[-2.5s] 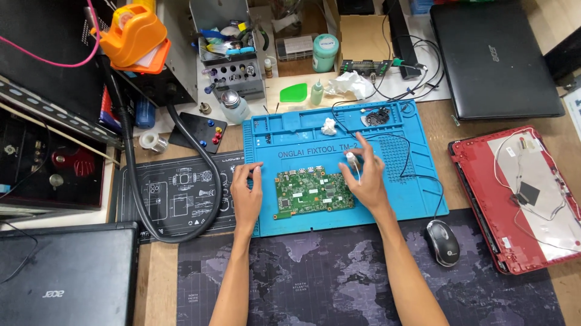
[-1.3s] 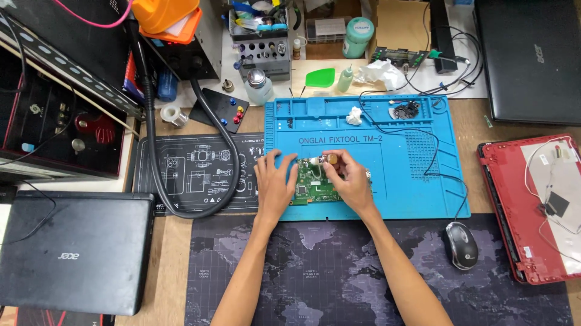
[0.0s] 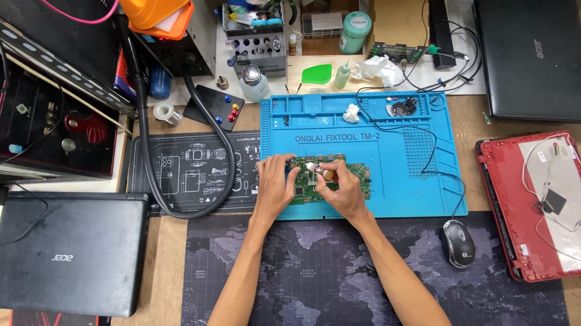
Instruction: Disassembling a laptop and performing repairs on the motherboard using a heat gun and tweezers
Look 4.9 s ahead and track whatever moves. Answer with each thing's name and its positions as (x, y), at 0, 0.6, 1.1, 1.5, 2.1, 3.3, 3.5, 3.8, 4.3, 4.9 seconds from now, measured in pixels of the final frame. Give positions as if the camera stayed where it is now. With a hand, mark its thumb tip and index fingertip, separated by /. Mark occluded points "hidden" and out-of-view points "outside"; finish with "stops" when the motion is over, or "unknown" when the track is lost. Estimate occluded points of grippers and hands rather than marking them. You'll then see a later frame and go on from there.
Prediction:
small needle-tip flux bottle: (321, 172) (322, 172) (322, 172) (323, 173) (323, 175) (328, 158) (326, 160) (319, 170) (291, 171) (287, 174)
left hand: (299, 168)/(296, 158) (299, 169)/(296, 158) (299, 169)/(296, 158) (300, 169)/(296, 159) (299, 169)/(295, 159) (300, 167)/(295, 159) (294, 164)/(296, 156) (310, 177)/(312, 163) (292, 174)/(294, 167) (285, 181)/(292, 167)
right hand: (321, 175)/(323, 167) (320, 174)/(323, 168) (320, 175)/(322, 169) (320, 174)/(322, 168) (320, 178)/(323, 171) (329, 167)/(334, 162) (327, 170)/(332, 165) (319, 178)/(316, 177) (323, 182)/(324, 175) (306, 183)/(307, 172)

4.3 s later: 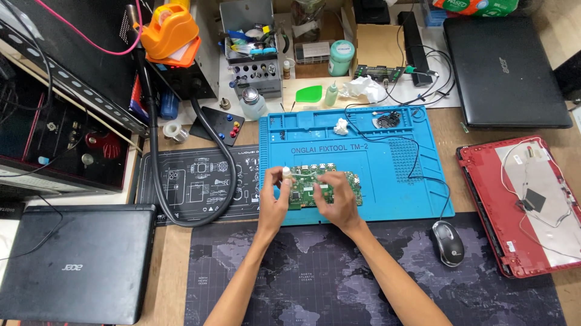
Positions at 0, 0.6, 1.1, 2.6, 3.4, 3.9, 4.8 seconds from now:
small needle-tip flux bottle: (287, 176) (284, 179) (289, 177) (298, 181) (290, 176) (275, 95) (278, 104)
left hand: (287, 178)/(290, 173) (282, 185)/(288, 172) (282, 180)/(291, 171) (292, 183)/(302, 174) (291, 185)/(281, 165) (280, 179)/(270, 164) (200, 161)/(208, 170)
right hand: (316, 186)/(317, 179) (301, 187)/(302, 177) (319, 172)/(312, 168) (314, 175)/(308, 175) (287, 179)/(291, 169) (271, 96)/(277, 88) (228, 191)/(225, 165)

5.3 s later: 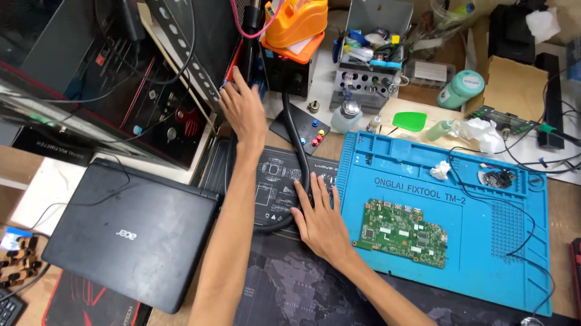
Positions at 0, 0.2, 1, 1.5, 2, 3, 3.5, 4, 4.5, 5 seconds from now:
black hot air gun with hose: (247, 45) (248, 39) (191, 140) (334, 213) (473, 262) (404, 244) (343, 255) (351, 240) (367, 198) (351, 192)
left hand: (255, 85)/(233, 67) (250, 71)/(235, 59) (191, 186)/(170, 171) (281, 251)/(313, 224) (346, 281)/(352, 260) (403, 277)/(404, 234) (357, 252)/(338, 233) (367, 226)/(347, 215) (388, 179)/(367, 168) (367, 176)/(347, 168)
right hand: (292, 209)/(294, 182) (291, 208)/(294, 183) (298, 214)/(294, 199) (337, 239)/(344, 220) (439, 262)/(445, 240) (396, 275)/(410, 263) (418, 274)/(442, 224) (408, 264)/(425, 223) (422, 230)/(428, 210) (374, 107)/(381, 90)

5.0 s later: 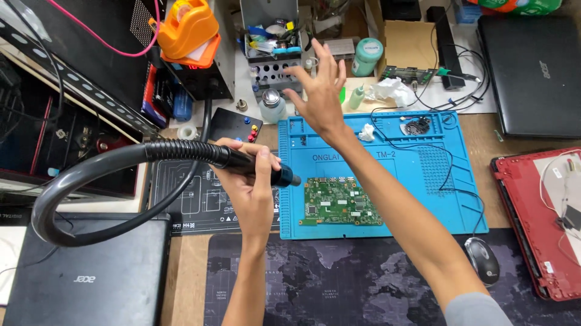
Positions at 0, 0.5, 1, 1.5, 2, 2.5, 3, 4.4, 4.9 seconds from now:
black hot air gun with hose: (256, 168) (258, 170) (256, 170) (285, 173) (305, 168) stops
metal tweezers: hidden hidden (314, 64) (384, 160) (385, 141) (372, 129) (368, 132) (358, 181) (355, 183)
left hand: (263, 150)/(242, 147) (267, 154)/(246, 152) (263, 154)/(241, 151) (295, 160)/(277, 151) (316, 160)/(305, 151) (316, 157)/(307, 150) (315, 158)/(307, 150) (316, 160)/(311, 151) (319, 161)/(313, 152)
right hand: (285, 90)/(285, 74) (280, 77)/(281, 78) (310, 62)/(309, 62) (385, 155)/(386, 141) (379, 145)/(374, 137) (363, 133)/(362, 128) (360, 135)/(358, 131) (349, 185)/(346, 180) (345, 187)/(342, 182)

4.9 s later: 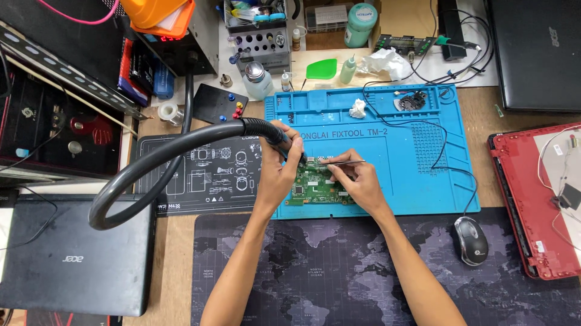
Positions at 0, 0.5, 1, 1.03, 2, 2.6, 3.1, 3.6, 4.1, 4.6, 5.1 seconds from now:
metal tweezers: (340, 163) (339, 163) (338, 164) (338, 164) (370, 130) (358, 108) (356, 108) (359, 109) (345, 157) (338, 161) (338, 162)
right hand: (330, 168)/(328, 162) (329, 168)/(326, 162) (329, 169)/(326, 163) (329, 169)/(326, 163) (356, 136)/(354, 130) (348, 111)/(347, 107) (347, 111)/(346, 108) (349, 113)/(348, 110) (335, 163)/(332, 159) (329, 166)/(327, 161) (330, 166)/(328, 162)

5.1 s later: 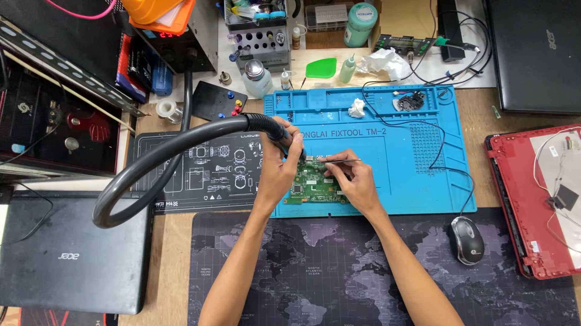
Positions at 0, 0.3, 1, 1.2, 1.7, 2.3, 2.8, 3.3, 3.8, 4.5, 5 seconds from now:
metal tweezers: (337, 161) (336, 161) (359, 147) (389, 134) (396, 134) (395, 134) (395, 134) (358, 107) (353, 105) (357, 105) (344, 156)
right hand: (329, 165)/(326, 161) (329, 165)/(326, 161) (348, 151)/(344, 146) (383, 136)/(382, 130) (388, 135)/(390, 129) (387, 136)/(389, 130) (387, 136)/(388, 130) (351, 109)/(351, 104) (348, 108)/(348, 104) (350, 108)/(350, 104) (335, 160)/(334, 156)

